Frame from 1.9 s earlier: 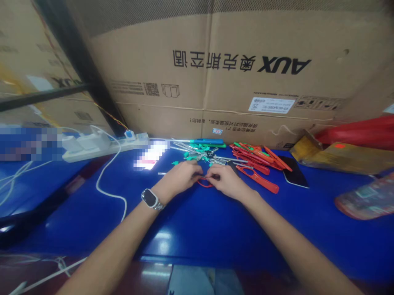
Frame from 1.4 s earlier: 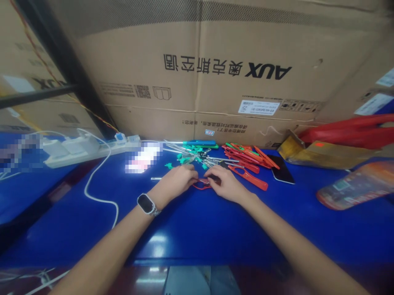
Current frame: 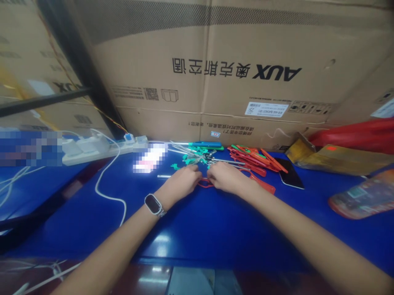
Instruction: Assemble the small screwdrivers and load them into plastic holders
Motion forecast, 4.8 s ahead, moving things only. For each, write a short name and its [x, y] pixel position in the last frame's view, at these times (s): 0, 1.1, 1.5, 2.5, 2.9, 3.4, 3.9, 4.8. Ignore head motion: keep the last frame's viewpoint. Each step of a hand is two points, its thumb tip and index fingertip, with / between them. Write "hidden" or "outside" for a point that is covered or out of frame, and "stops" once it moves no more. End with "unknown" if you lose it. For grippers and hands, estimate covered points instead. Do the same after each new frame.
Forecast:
left hand: [198, 178]/[199, 182] [202, 182]/[200, 184] [204, 183]/[203, 184] [200, 182]/[204, 179] [202, 182]/[202, 183] [205, 182]/[203, 182] [206, 182]/[205, 181] [200, 176]/[202, 180]
right hand: [214, 177]/[212, 183] [211, 184]/[207, 182] [211, 184]/[206, 182] [207, 180]/[202, 177] [208, 180]/[204, 177] [207, 177]/[208, 175] [211, 175]/[210, 179] [211, 174]/[210, 178]

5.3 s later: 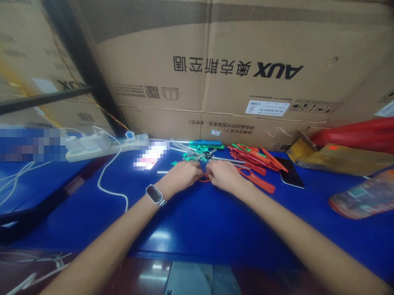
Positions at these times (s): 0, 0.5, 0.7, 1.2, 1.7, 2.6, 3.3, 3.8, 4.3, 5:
red plastic handle shell with inner parts: [205, 178] [204, 178] [204, 178] [205, 178] [205, 178] hidden [215, 177] [215, 177] [207, 177] [206, 177]
red plastic handle cover shell: [257, 180] [257, 180] [257, 180] [257, 180] [257, 180] [258, 178] [248, 177] [210, 165] [209, 172] [206, 174]
silver metal tube: [164, 172] [164, 172] [164, 172] [165, 172] [164, 172] [182, 171] [182, 171] [171, 172] [160, 172] [181, 171]
left hand: [200, 175]/[200, 180] [200, 176]/[203, 179] [200, 176]/[202, 180] [200, 177]/[202, 180] [202, 178]/[203, 179] [238, 175]/[239, 174] [232, 177]/[238, 164] [195, 168]/[200, 160] [186, 165]/[198, 162] [183, 173]/[190, 171]
right hand: [210, 173]/[209, 177] [210, 173]/[209, 177] [210, 173]/[209, 177] [209, 181]/[206, 177] [208, 183]/[205, 175] [256, 184]/[254, 180] [247, 174]/[240, 170] [211, 171]/[209, 164] [211, 178]/[210, 171] [207, 180]/[206, 173]

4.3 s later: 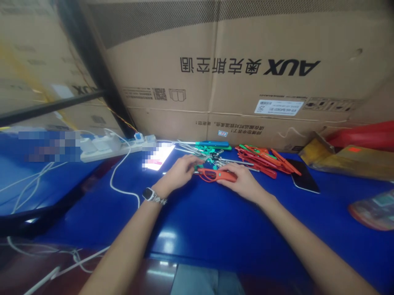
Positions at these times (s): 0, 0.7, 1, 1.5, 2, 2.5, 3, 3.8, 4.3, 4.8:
silver metal tube: [167, 173] [188, 171] [189, 172] [190, 173] [180, 169] [179, 168] [179, 168] [175, 169] [189, 171] [187, 166]
left hand: [193, 166]/[206, 163] [190, 174]/[197, 172] [190, 176]/[197, 173] [193, 174]/[198, 173] [190, 172]/[200, 173] [190, 171]/[199, 172] [191, 172]/[197, 173] [202, 171]/[201, 172] [188, 163]/[193, 161] [190, 164]/[191, 169]
right hand: [219, 179]/[218, 172] [215, 181]/[213, 174] [215, 181]/[213, 174] [213, 182]/[212, 176] [209, 181]/[208, 174] [210, 183]/[208, 174] [209, 182]/[209, 175] [212, 177]/[213, 173] [211, 181]/[211, 176] [209, 184]/[212, 181]

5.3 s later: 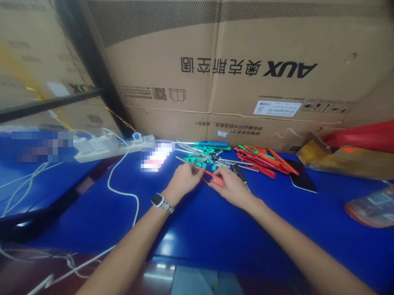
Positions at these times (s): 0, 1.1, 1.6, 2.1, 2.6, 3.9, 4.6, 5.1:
red plastic handle shell with inner parts: [212, 179] [219, 169] [214, 168] [212, 170] [200, 174] [209, 175] stops
red plastic handle cover shell: [213, 176] [221, 166] [216, 167] [213, 169] [202, 170] [213, 173] stops
silver metal tube: [185, 161] [200, 134] [191, 133] [196, 130] [210, 127] [240, 157] stops
left hand: [205, 169]/[201, 176] [212, 143]/[216, 149] [205, 142]/[211, 154] [209, 145]/[214, 153] [215, 150]/[208, 159] [223, 173]/[220, 172] [223, 173]/[220, 173] [224, 173]/[221, 176]
right hand: [211, 183]/[214, 178] [215, 171]/[212, 172] [212, 173]/[209, 173] [209, 180]/[208, 184] [203, 188]/[210, 191] [226, 158]/[227, 166] [228, 158]/[228, 166] [230, 156]/[229, 165]

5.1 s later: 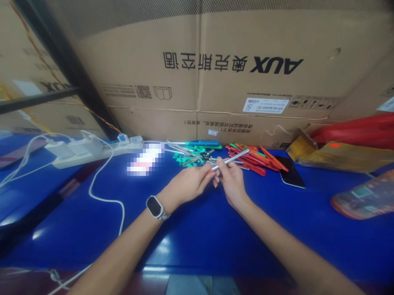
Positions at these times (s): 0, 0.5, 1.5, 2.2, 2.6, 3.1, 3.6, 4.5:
silver metal tube: [231, 159] [231, 160] [237, 158] [239, 158] [238, 156] [238, 157] [233, 159] [221, 160]
left hand: [213, 175]/[210, 177] [212, 174]/[210, 176] [213, 172]/[209, 174] [212, 172]/[208, 173] [211, 172]/[206, 175] [213, 173]/[206, 176] [211, 173]/[208, 176] [200, 173]/[196, 175]
right hand: [218, 158]/[218, 166] [218, 158]/[218, 165] [218, 157]/[223, 167] [221, 154]/[225, 167] [221, 154]/[226, 164] [218, 156]/[225, 166] [216, 158]/[221, 167] [208, 163]/[208, 172]

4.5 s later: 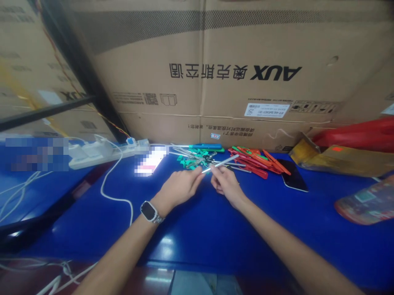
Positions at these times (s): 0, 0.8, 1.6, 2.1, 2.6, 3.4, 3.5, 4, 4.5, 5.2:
silver metal tube: [222, 162] [203, 154] [213, 165] stops
left hand: [203, 175]/[199, 177] [188, 166]/[185, 172] [200, 175]/[194, 180] stops
right hand: [210, 166]/[210, 174] [197, 170]/[199, 168] [234, 153]/[233, 157] [231, 157]/[232, 158] [232, 159]/[235, 162] [228, 158]/[233, 161] [228, 158]/[232, 162] [228, 157]/[234, 165] [228, 159]/[230, 160] [229, 156]/[234, 165]

